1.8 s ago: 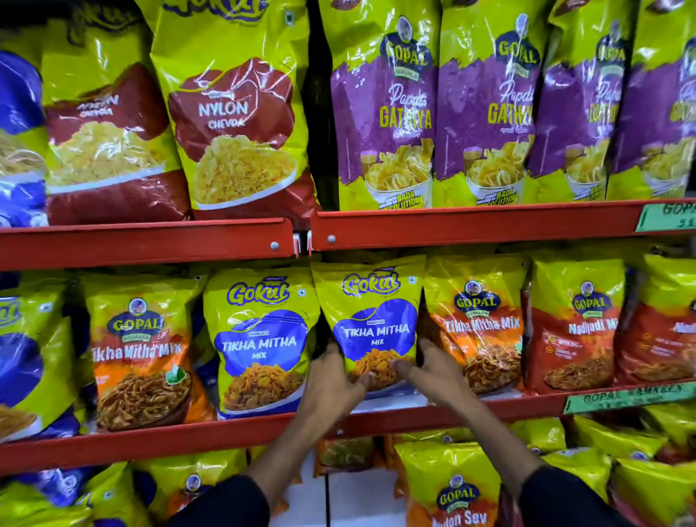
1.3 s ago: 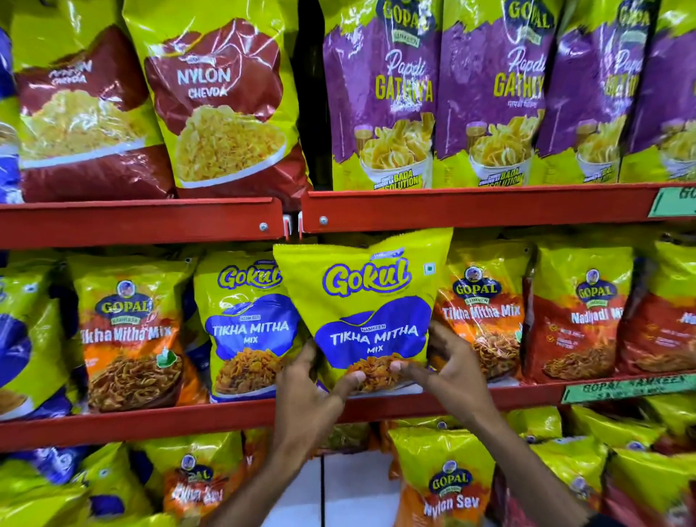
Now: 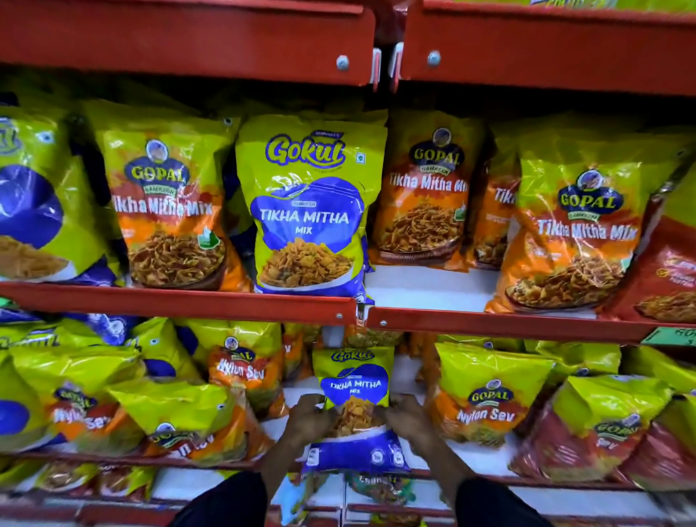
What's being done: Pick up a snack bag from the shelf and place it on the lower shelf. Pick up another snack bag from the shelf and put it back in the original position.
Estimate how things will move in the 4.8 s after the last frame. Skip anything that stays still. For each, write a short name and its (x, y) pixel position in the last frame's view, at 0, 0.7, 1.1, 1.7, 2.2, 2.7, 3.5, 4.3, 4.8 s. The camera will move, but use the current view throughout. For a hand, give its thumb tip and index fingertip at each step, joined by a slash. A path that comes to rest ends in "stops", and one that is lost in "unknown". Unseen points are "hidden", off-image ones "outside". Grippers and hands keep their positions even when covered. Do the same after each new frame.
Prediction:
yellow and blue Gokul Tikha Mitha Mix bag: (355, 402) (350, 380) stops
yellow and orange Gopal Tikha Mitha Mix bag: (169, 204) (169, 204) (166, 210) (113, 207) (281, 249) (428, 248) (444, 219) stops
left hand: (339, 428)/(332, 432) (256, 325)/(232, 262) (148, 249)/(112, 222) (102, 261)/(96, 232) (259, 321)/(245, 283) (406, 296)/(387, 275) (443, 266)/(412, 234) (403, 240)/(399, 220) (388, 249)/(397, 258)
right hand: (366, 418)/(370, 419) (303, 312)/(307, 245) (189, 257)/(223, 221) (149, 260)/(169, 214) (308, 313)/(325, 262) (451, 292)/(455, 265) (462, 252)/(471, 222) (474, 256)/(478, 231) (494, 239)/(492, 232)

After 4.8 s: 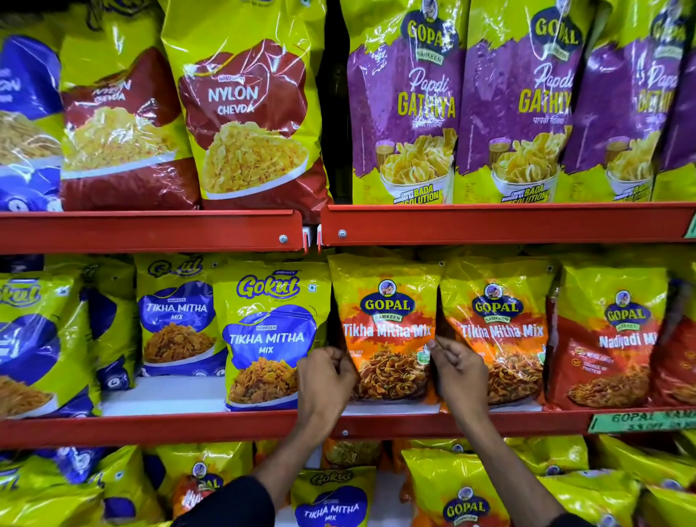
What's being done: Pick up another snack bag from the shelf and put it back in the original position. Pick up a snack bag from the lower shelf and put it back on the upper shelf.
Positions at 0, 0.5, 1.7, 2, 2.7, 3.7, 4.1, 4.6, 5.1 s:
yellow and blue Gokul Tikha Mitha Mix bag: (332, 506) (332, 506) outside (319, 430) (231, 399) (180, 337) (173, 336) (160, 340) (151, 339)
left hand: (343, 360)/(352, 368) (343, 440)/(345, 396) outside (268, 500)/(260, 456) (163, 475)/(170, 420) (135, 380)/(133, 352) (113, 345)/(108, 327) (98, 322)/(99, 293) (167, 368)/(156, 323)
right hand: (431, 345)/(432, 338) (417, 408)/(427, 368) outside (335, 489)/(338, 448) (233, 453)/(246, 418) (165, 381)/(194, 349) (180, 352)/(207, 320) (165, 329)/(170, 287) (227, 355)/(245, 309)

